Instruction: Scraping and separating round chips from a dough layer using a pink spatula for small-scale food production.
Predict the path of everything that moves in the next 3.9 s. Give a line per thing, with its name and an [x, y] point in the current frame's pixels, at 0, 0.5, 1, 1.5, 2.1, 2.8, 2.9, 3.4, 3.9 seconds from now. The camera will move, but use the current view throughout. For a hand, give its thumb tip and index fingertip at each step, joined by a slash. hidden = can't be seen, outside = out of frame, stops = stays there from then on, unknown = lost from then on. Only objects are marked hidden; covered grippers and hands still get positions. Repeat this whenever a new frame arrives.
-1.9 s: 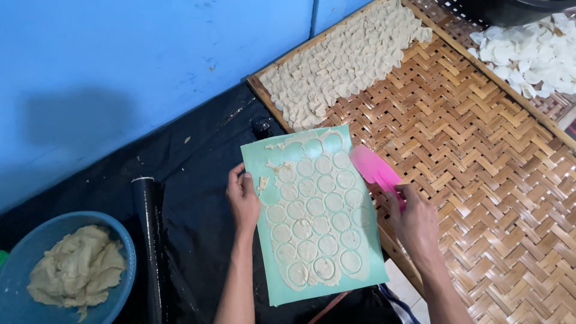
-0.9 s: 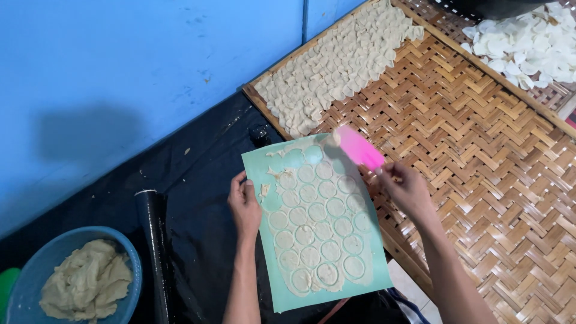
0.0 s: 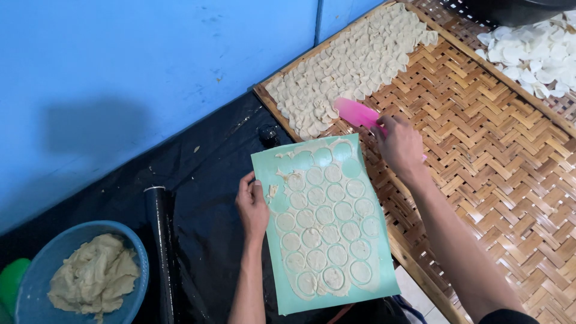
pink spatula: [363, 115] [375, 137] [370, 179] [367, 185] [356, 182] [370, 115] [369, 116] [372, 112] [394, 175]
round dough chip: [333, 174] [333, 174] [333, 174] [333, 174] [324, 174] [342, 104] [340, 105] [340, 106] hidden
right hand: [373, 129]/[381, 125] [389, 157]/[393, 152] [386, 197]/[392, 192] [384, 204]/[386, 197] [377, 198]/[378, 196] [380, 131]/[386, 129] [378, 130]/[384, 129] [385, 131]/[389, 122] [407, 199]/[413, 192]

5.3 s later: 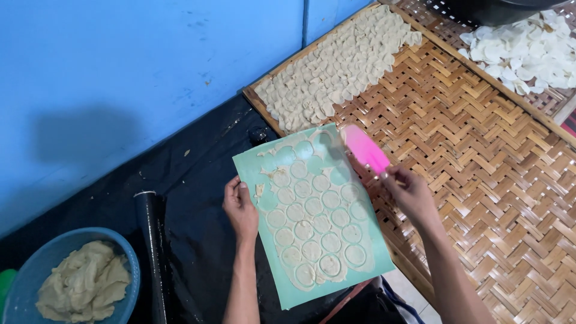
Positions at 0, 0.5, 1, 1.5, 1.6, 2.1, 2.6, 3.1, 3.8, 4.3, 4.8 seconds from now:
pink spatula: [368, 151] [356, 112] [363, 112] [361, 163] [361, 177] [363, 191] [358, 194] [351, 197] [374, 118] [369, 112] [337, 176]
round dough chip: [344, 135] [337, 99] [335, 102] hidden hidden hidden hidden hidden hidden hidden hidden
round dough chip: [321, 183] [321, 183] [321, 183] [321, 183] [321, 183] [321, 183] [321, 183] [319, 187] [347, 104] [342, 102] hidden
right hand: [384, 177]/[381, 178] [368, 130]/[373, 129] [373, 130]/[380, 124] [378, 184]/[383, 176] [379, 199]/[384, 190] [377, 212]/[386, 205] [373, 214]/[382, 211] [369, 217]/[375, 208] [383, 140]/[387, 138] [377, 129]/[384, 126] [356, 197]/[361, 188]

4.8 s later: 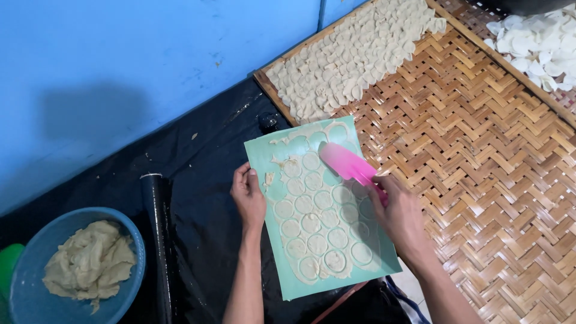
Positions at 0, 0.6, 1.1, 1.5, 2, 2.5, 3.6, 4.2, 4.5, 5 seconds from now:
pink spatula: [351, 167] [349, 162] [352, 163] [346, 169] [342, 167] [398, 102] [367, 159] [340, 167] [339, 175] [347, 159]
round dough chip: [311, 161] [311, 161] [311, 161] [311, 161] [314, 155] [373, 86] [365, 92] hidden hidden hidden
left hand: [253, 172]/[255, 164] [254, 172]/[255, 164] [254, 172]/[256, 164] [254, 172]/[255, 165] [256, 172]/[257, 164] [256, 170]/[259, 163] [255, 181]/[258, 173] [266, 195]/[265, 180] stops
right hand: [369, 189]/[375, 181] [363, 184]/[370, 177] [366, 186]/[373, 180] [364, 187]/[369, 180] [362, 186]/[363, 185] [404, 124]/[410, 122] [379, 182]/[385, 178] [360, 189]/[364, 180] [359, 199]/[363, 189] [361, 183]/[366, 177]

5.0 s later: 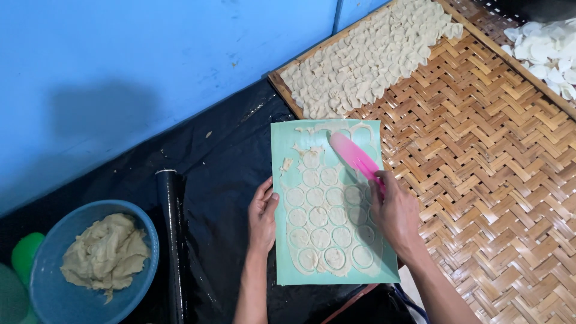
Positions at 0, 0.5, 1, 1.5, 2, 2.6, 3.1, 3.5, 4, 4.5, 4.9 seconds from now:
pink spatula: [357, 159] [344, 158] [340, 159] [351, 162] [342, 164] [338, 164] [416, 110] [414, 96] [384, 139] [358, 171] [360, 173]
round dough chip: [311, 159] [311, 159] [311, 159] [311, 159] [311, 159] [308, 159] [393, 95] [394, 81] [387, 85] hidden hidden
right hand: [371, 184]/[376, 178] [362, 179]/[365, 171] [358, 180]/[362, 173] [367, 183]/[374, 178] [360, 182]/[365, 176] [358, 181]/[362, 181] [421, 133]/[427, 134] [420, 115]/[427, 115] [403, 160]/[408, 154] [375, 192]/[382, 186] [378, 196]/[387, 193]

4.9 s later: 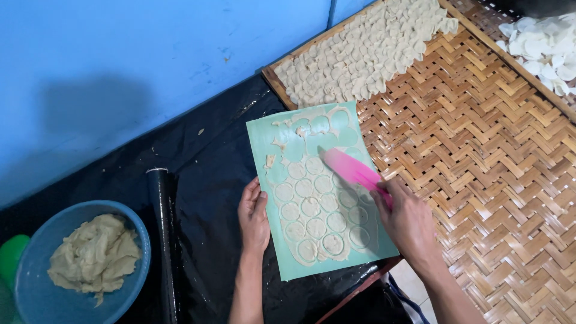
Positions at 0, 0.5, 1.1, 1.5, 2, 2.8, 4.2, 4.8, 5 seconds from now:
pink spatula: [355, 172] [366, 158] [349, 169] [345, 164] [413, 100] [393, 104] [330, 176] [420, 92] [422, 87]
round dough chip: [315, 166] [315, 166] [315, 166] [318, 155] [396, 85] hidden hidden hidden hidden
round dough chip: [297, 170] [297, 170] [297, 170] [297, 170] [297, 170] [297, 170] [299, 169] [401, 76] [402, 70]
right hand: [373, 194]/[382, 191] [377, 183]/[387, 181] [367, 187]/[374, 183] [363, 185]/[365, 185] [417, 123]/[422, 121] [405, 130]/[409, 128] [351, 192]/[353, 194] [424, 114]/[430, 114] [424, 105]/[431, 106]

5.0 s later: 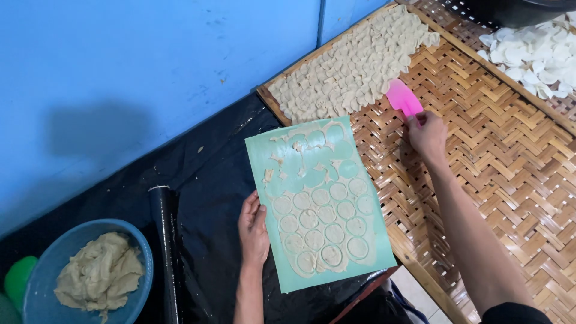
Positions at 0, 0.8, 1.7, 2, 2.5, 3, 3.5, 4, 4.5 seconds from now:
green plastic sheet with cut dough: [319, 204] [320, 206] [314, 205] [315, 205] [320, 209] [324, 216] stops
pink spatula: [407, 101] [363, 146] [319, 204] [313, 204] [331, 175] [412, 106] [417, 98] [423, 96] [417, 97]
round dough chip: [283, 204] [283, 204] [283, 204] [282, 203] [302, 165] [389, 90] [393, 86] stops
left hand: [264, 206]/[261, 190] [268, 213]/[264, 192] [265, 212]/[263, 192] [265, 211]/[263, 192] [268, 214]/[266, 194] [272, 212]/[272, 194] stops
right hand: [410, 117]/[417, 118] [378, 169]/[381, 165] [340, 222]/[346, 216] [336, 222]/[339, 213] [348, 203]/[348, 201] [417, 124]/[424, 125] [421, 116]/[430, 115] [427, 118]/[435, 114] [424, 121]/[431, 118]

